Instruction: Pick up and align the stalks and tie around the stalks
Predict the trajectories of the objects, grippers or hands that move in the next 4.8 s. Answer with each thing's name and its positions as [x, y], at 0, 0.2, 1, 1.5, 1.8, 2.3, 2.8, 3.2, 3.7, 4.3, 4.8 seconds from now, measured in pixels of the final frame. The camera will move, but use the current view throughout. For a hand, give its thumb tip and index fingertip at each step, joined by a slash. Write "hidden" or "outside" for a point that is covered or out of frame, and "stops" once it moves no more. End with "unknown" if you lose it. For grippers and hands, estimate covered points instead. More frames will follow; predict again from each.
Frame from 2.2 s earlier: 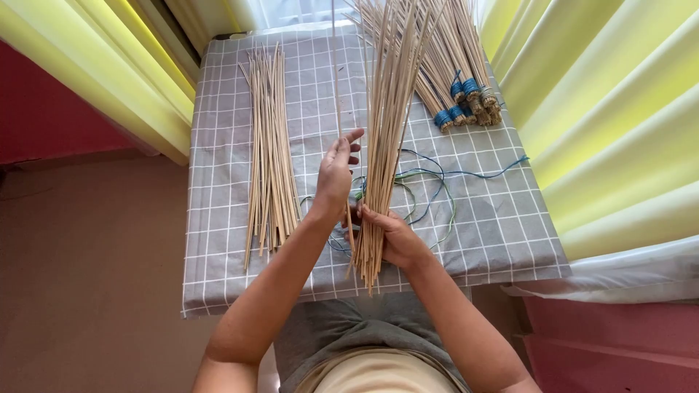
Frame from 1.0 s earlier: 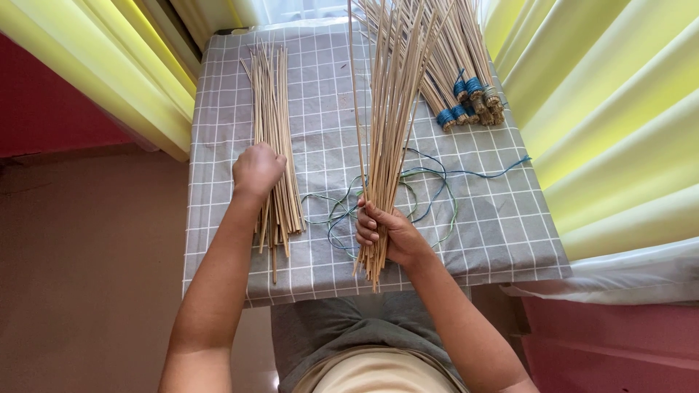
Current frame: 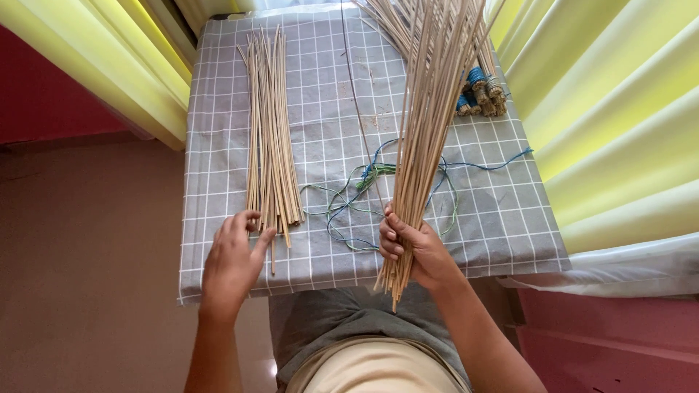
left hand: [274, 228]/[258, 218] [275, 276]/[240, 233] [318, 205]/[304, 190] [312, 174]/[295, 181] [291, 164]/[276, 165] [287, 159]/[249, 132] [332, 114]/[348, 99] [375, 40]/[358, 62] [354, 78]/[335, 89] [360, 99]/[349, 110] [362, 89]/[350, 102]
right hand: [391, 214]/[385, 211] [397, 229]/[392, 229] [377, 221]/[364, 214] [387, 219]/[377, 216] [390, 220]/[381, 214] [386, 225]/[377, 220] [343, 208]/[344, 207] [317, 137]/[327, 148] [306, 148]/[323, 144] [336, 157]/[338, 152] [322, 163]/[346, 166]

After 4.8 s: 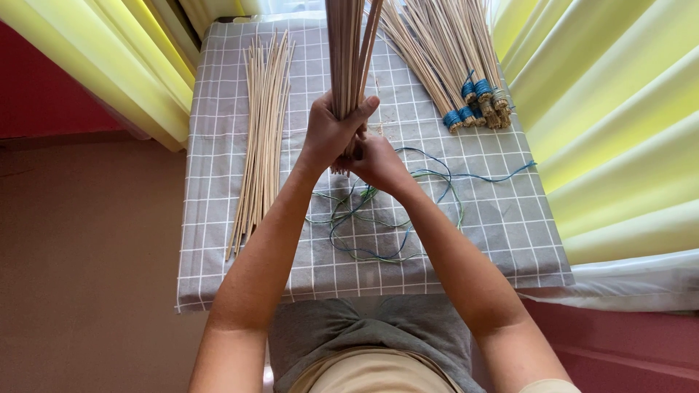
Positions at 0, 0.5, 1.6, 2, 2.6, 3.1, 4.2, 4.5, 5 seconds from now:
left hand: [377, 96]/[363, 108] [371, 99]/[355, 115] [369, 99]/[359, 114] [365, 101]/[353, 117] [363, 110]/[354, 124] [335, 97]/[333, 132] [349, 210]/[338, 204] [378, 222]/[391, 214] [354, 251]/[350, 251]
right hand: [331, 167]/[355, 171] [332, 177]/[350, 176] [336, 166]/[343, 164] [338, 164]/[339, 160] [342, 165]/[343, 161] [336, 175]/[343, 150] [380, 214]/[390, 225] [361, 258]/[379, 267] [365, 272]/[381, 276]

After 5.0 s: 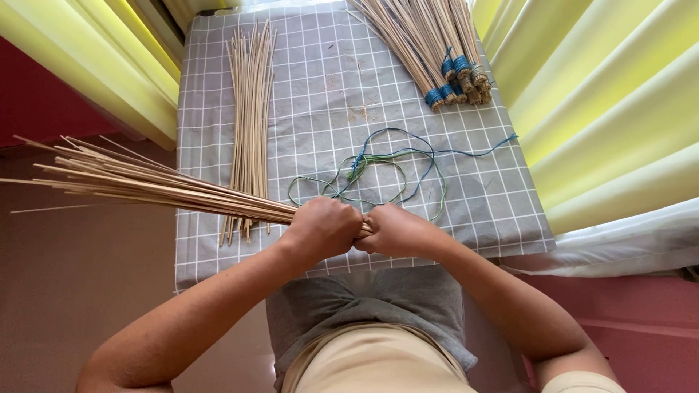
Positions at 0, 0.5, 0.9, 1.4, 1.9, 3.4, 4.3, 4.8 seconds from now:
left hand: [347, 233]/[343, 234] [343, 221]/[339, 225] [359, 243]/[349, 241] [359, 235]/[351, 238] [362, 226]/[349, 233] [325, 259]/[317, 261] stops
right hand: [357, 252]/[374, 255] [417, 162]/[384, 159] [380, 200]/[362, 187] [374, 222]/[376, 188] [391, 214]/[405, 177] [362, 158]/[359, 156] [447, 122]/[446, 117] [434, 132]/[428, 132]

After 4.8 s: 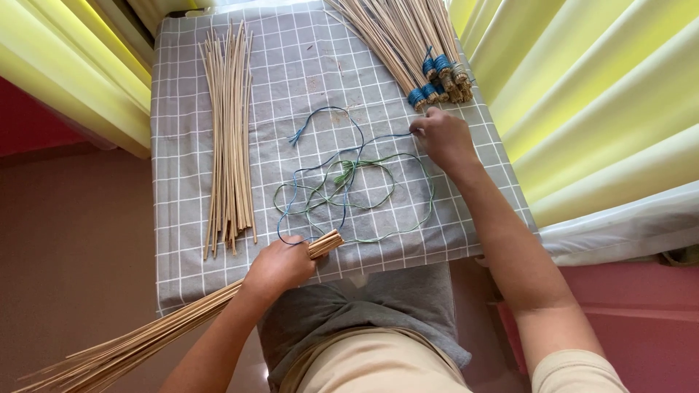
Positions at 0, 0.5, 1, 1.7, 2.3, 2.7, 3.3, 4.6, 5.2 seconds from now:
left hand: [314, 262]/[303, 264] [314, 265]/[304, 267] [311, 266]/[303, 269] [314, 268]/[306, 273] [311, 225]/[294, 233] [312, 210]/[274, 207] [349, 228]/[304, 230] [314, 197]/[305, 196] [334, 214]/[322, 218]
right hand: [416, 132]/[410, 131] [443, 105]/[440, 98] [354, 116]/[351, 113] [311, 96]/[313, 100] [374, 110]/[365, 102] [387, 162]/[375, 161] [338, 196]/[337, 209] [345, 208]/[337, 209] [347, 195]/[344, 199]

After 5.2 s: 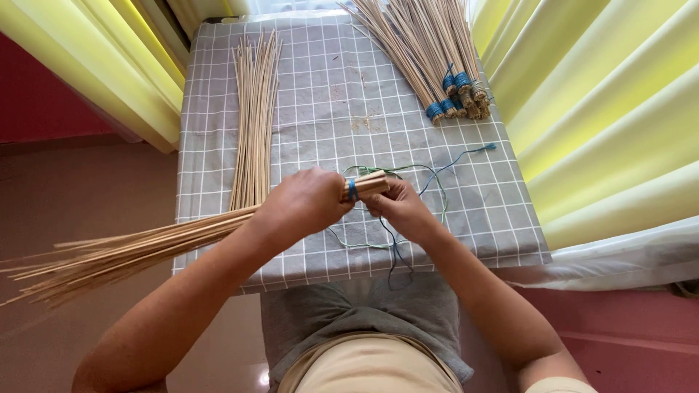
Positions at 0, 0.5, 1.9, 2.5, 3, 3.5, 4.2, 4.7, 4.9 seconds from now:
left hand: [348, 208]/[335, 212] [347, 220]/[341, 223] [354, 216]/[345, 218] [351, 219]/[345, 220] [345, 196]/[335, 200] [349, 223]/[344, 226] [334, 195]/[325, 196] [362, 239]/[354, 242] [356, 215]/[345, 218]
right hand: [361, 191]/[358, 195] [364, 176]/[362, 179] [365, 195]/[364, 193] [367, 177]/[364, 175] [361, 196]/[354, 195] [366, 181]/[365, 179] [368, 210]/[366, 207] [373, 200]/[370, 197] [376, 195]/[370, 198]

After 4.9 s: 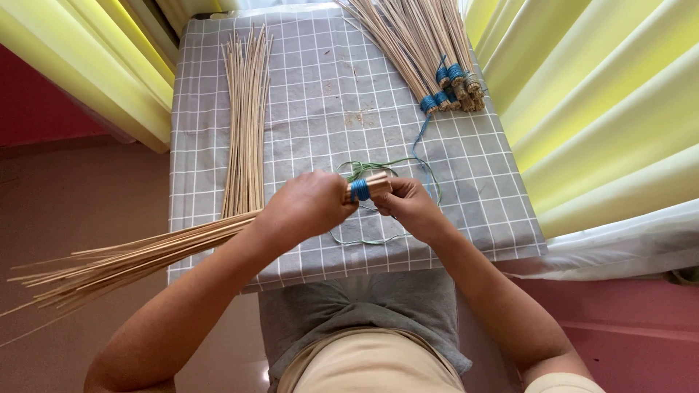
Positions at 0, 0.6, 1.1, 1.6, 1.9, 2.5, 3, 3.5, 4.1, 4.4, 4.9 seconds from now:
left hand: [350, 211]/[340, 215] [354, 225]/[349, 225] [330, 186]/[319, 191] [358, 229]/[350, 230] [356, 227]/[348, 229] [340, 226]/[333, 228] [359, 227]/[347, 230] [328, 202]/[320, 200] [378, 259]/[365, 254] [365, 241]/[344, 249] [355, 223]/[331, 228]
right hand: [370, 191]/[364, 194] [370, 183]/[364, 172] [364, 202]/[359, 198] [372, 177]/[369, 173] [372, 186]/[369, 191] [384, 195]/[374, 196] [380, 207]/[384, 216] [389, 237]/[382, 232] [392, 198]/[387, 204] [383, 221]/[376, 226] [406, 231]/[394, 234]

